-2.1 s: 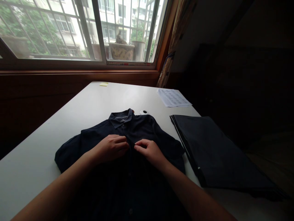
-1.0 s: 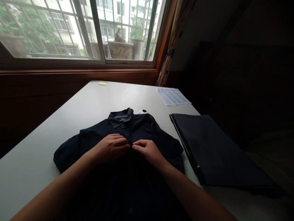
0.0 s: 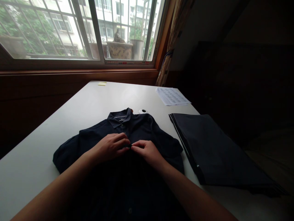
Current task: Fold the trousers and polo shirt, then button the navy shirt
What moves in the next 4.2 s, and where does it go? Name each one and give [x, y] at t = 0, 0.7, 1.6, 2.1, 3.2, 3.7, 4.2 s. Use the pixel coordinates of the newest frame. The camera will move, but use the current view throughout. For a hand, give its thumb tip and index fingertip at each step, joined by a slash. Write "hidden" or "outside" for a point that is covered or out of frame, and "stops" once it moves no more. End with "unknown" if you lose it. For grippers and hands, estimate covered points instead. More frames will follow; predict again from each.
left hand: [128, 148]/[130, 144] [126, 149]/[129, 146] [127, 147]/[129, 148] [126, 148]/[128, 149] [127, 149]/[129, 150] [127, 149]/[128, 153] [127, 148]/[128, 153]

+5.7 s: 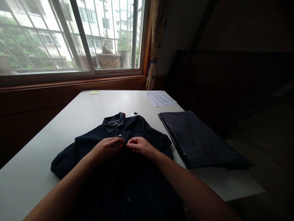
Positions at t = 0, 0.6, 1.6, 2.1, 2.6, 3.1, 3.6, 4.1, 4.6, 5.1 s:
left hand: [123, 146]/[125, 145] [124, 149]/[125, 148] [124, 147]/[123, 148] [125, 147]/[124, 147] [126, 147]/[125, 148] [126, 146]/[125, 148] [126, 144]/[124, 146] [125, 144]/[124, 146] [125, 145]/[124, 146] [119, 140]/[118, 141]

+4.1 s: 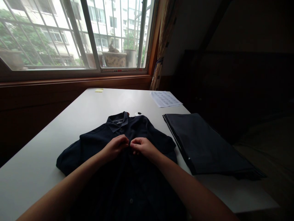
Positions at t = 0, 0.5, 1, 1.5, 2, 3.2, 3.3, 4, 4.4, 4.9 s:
left hand: [129, 144]/[127, 146] [128, 145]/[127, 146] [123, 140]/[121, 140] [125, 143]/[127, 140] [124, 144]/[127, 142] [122, 165]/[129, 164] [123, 164]/[128, 165] [130, 156]/[134, 156] [129, 154]/[130, 156] [128, 152]/[128, 152]
right hand: [129, 146]/[130, 147] [130, 145]/[130, 146] [131, 151]/[133, 149] [134, 161]/[134, 156] [127, 170]/[130, 162] [136, 155]/[134, 156] [135, 155]/[134, 156] [135, 156]/[134, 157] [137, 152]/[137, 151] [131, 165]/[130, 155]

